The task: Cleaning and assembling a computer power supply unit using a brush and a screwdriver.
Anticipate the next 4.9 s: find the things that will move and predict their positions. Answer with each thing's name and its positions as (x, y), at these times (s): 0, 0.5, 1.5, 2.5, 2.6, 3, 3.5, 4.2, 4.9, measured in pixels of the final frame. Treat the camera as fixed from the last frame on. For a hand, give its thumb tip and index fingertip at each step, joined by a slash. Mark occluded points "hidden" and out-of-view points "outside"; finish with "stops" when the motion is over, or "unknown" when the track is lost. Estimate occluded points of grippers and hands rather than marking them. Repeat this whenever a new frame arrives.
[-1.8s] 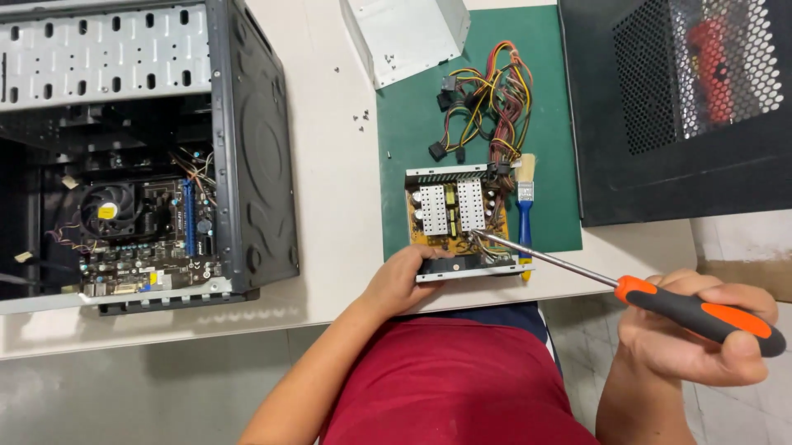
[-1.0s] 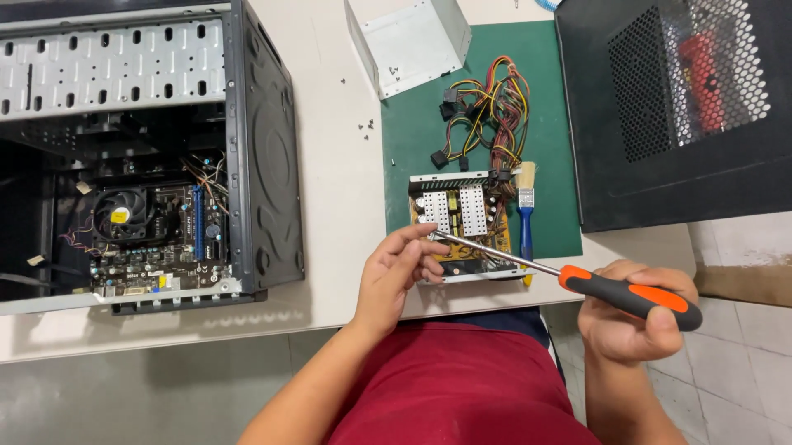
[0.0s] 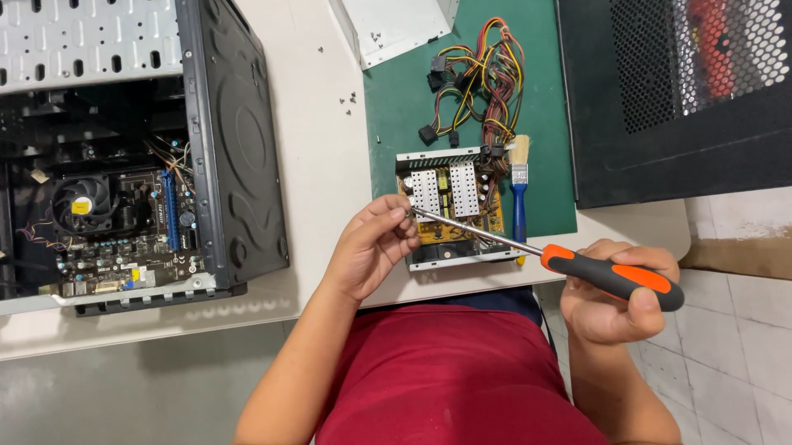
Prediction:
orange and black screwdriver: (551, 256) (543, 259) (469, 256) (519, 232) (537, 224) (562, 217) (653, 224) (633, 286) (633, 288)
open power supply unit with cables: (454, 209) (454, 209) (454, 209) (454, 209) (456, 212) (455, 211) (459, 186) (460, 164) (459, 163)
small silver screw: (410, 210) (405, 212) (359, 196) (394, 149) (414, 133) (450, 112) (541, 74) (482, 193) (480, 200)
left hand: (403, 214)/(406, 210) (399, 211)/(405, 207) (351, 189)/(353, 187) (430, 305)/(419, 220) (444, 292)/(430, 230) (446, 268)/(428, 247) (446, 213)/(430, 194) (437, 150)/(443, 144) (434, 149)/(440, 143)
right hand: (646, 288)/(616, 259) (633, 294)/(608, 264) (515, 301)/(515, 269) (577, 279)/(575, 248) (597, 277)/(591, 244) (625, 279)/(621, 248) (704, 311)/(723, 278) (698, 343)/(715, 305) (695, 339)/(712, 302)

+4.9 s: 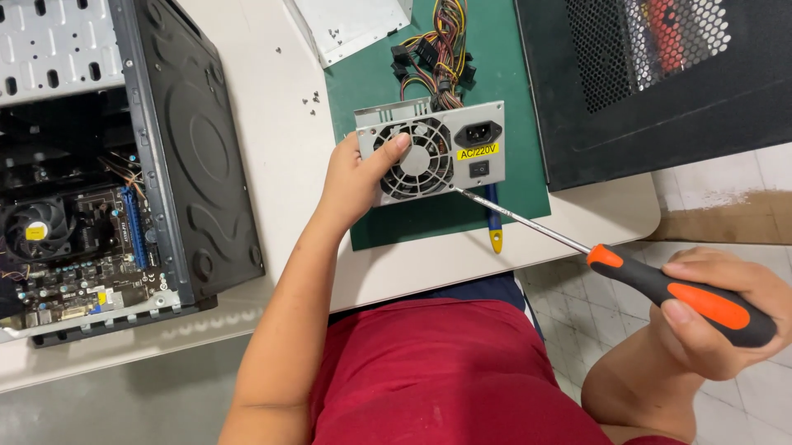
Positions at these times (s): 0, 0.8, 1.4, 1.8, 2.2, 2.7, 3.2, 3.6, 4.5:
orange and black screwdriver: (611, 262) (601, 260) (610, 261) (607, 257) (592, 255) (589, 234) (578, 245) (606, 247) (574, 258)
left hand: (403, 139)/(410, 133) (405, 139)/(411, 138) (410, 137)/(412, 143) (412, 134)/(415, 142) (413, 134)/(414, 145) (415, 134)/(401, 157) (414, 134)/(405, 156) (417, 145)/(392, 174) (421, 157)/(423, 147)
right hand: (673, 307)/(687, 269) (650, 298)/(667, 262) (644, 291)/(670, 259) (676, 317)/(643, 298) (641, 303)/(616, 278) (633, 305)/(634, 240) (615, 283)/(637, 276) (630, 296)/(673, 274) (608, 310)/(634, 264)

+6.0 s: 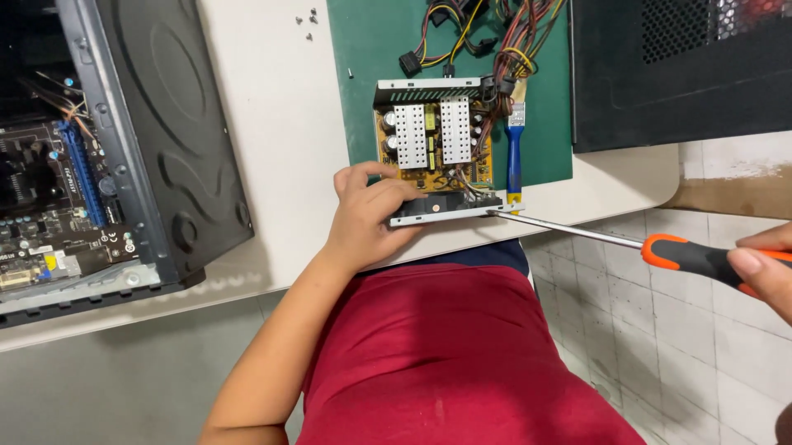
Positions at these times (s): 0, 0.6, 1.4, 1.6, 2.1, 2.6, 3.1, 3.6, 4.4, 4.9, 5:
orange and black screwdriver: (656, 250) (600, 214) (485, 194) (480, 197) (489, 202) (493, 196) (545, 178) (574, 187) (601, 192) (606, 188) (606, 188)
open power supply unit with cables: (439, 151) (444, 152) (444, 152) (444, 152) (444, 152) (444, 152) (442, 154) (446, 140) (467, 110) stops
small silver screw: (350, 74) (350, 74) (366, 112) (366, 125) (373, 134) (368, 123) (419, 74) (423, 93) (415, 105) (419, 98) (418, 98)
left hand: (429, 217)/(422, 198) (384, 200)/(389, 163) (355, 108)/(356, 102) (362, 123)/(368, 119) (369, 121)/(376, 123) (367, 137)/(373, 102) (422, 229)/(414, 172) (426, 207)/(412, 184) (438, 117)/(430, 105) stops
right hand: (734, 250)/(730, 256) (680, 216)/(664, 213) (543, 226)/(534, 215) (535, 225)/(535, 208) (543, 228)/(546, 213) (554, 226)/(556, 212) (613, 225)/(605, 204) (653, 240)/(653, 207) (653, 234)/(702, 205) (660, 235)/(714, 202) (659, 234)/(713, 203)

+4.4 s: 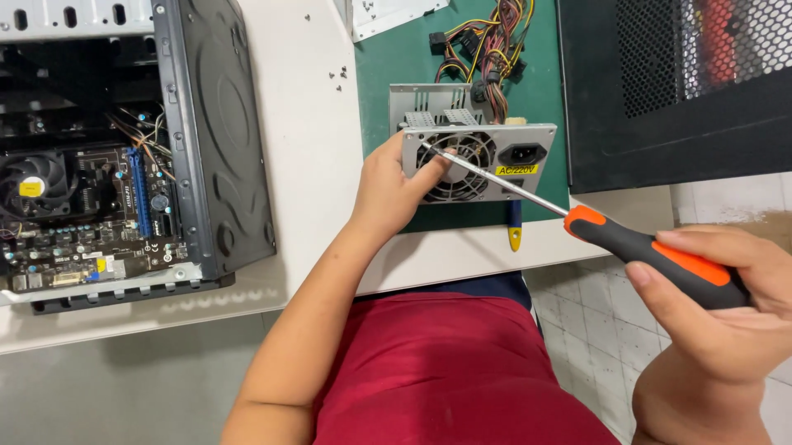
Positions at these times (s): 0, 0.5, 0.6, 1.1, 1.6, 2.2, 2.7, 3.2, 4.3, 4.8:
orange and black screwdriver: (587, 224) (591, 220) (591, 220) (590, 215) (592, 218) (585, 195) (570, 202) (578, 197) (563, 185) (582, 183)
small silver screw: (426, 145) (427, 140) (427, 140) (425, 134) (424, 134) (415, 133) stops
right hand: (634, 262)/(674, 236) (639, 262)/(684, 234) (639, 261)/(683, 235) (634, 258)/(681, 232) (626, 268)/(672, 227) (655, 259)/(691, 207) (614, 276)/(643, 229) (634, 270)/(650, 227) (608, 247)/(644, 180) (624, 204)/(669, 164)

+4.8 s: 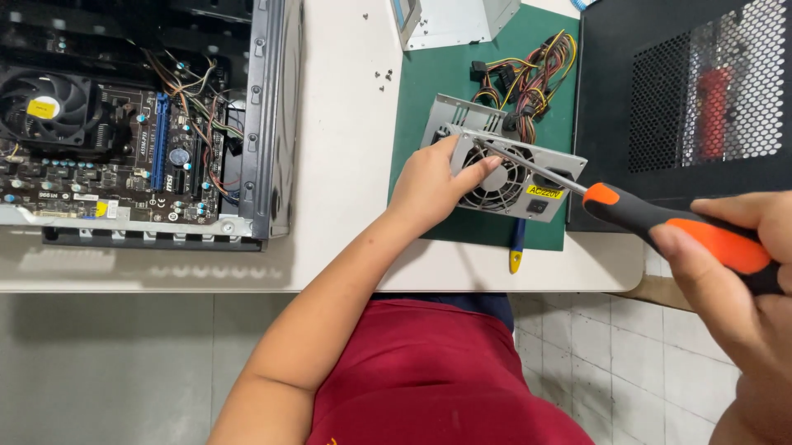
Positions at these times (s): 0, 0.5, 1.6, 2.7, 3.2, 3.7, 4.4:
orange and black screwdriver: (625, 211) (609, 209) (604, 225) (601, 205) (625, 208) (601, 200) (588, 196)
open power supply unit with cables: (504, 164) (504, 163) (507, 165) (507, 169) (509, 171) (503, 181) (484, 193)
small silver screw: (476, 141) (477, 141) (484, 144) (497, 147) hidden hidden hidden
left hand: (496, 157)/(474, 165) (496, 159)/(470, 168) (496, 164)/(471, 167) (494, 164)/(475, 160) (495, 170)/(477, 161) (485, 207)/(467, 184) (472, 262)/(470, 222)
right hand: (666, 233)/(702, 206) (651, 267)/(693, 224) (646, 285)/(642, 250) (624, 268)/(638, 214) (684, 221)/(664, 185) (711, 254)/(693, 255) (570, 233)/(571, 231)

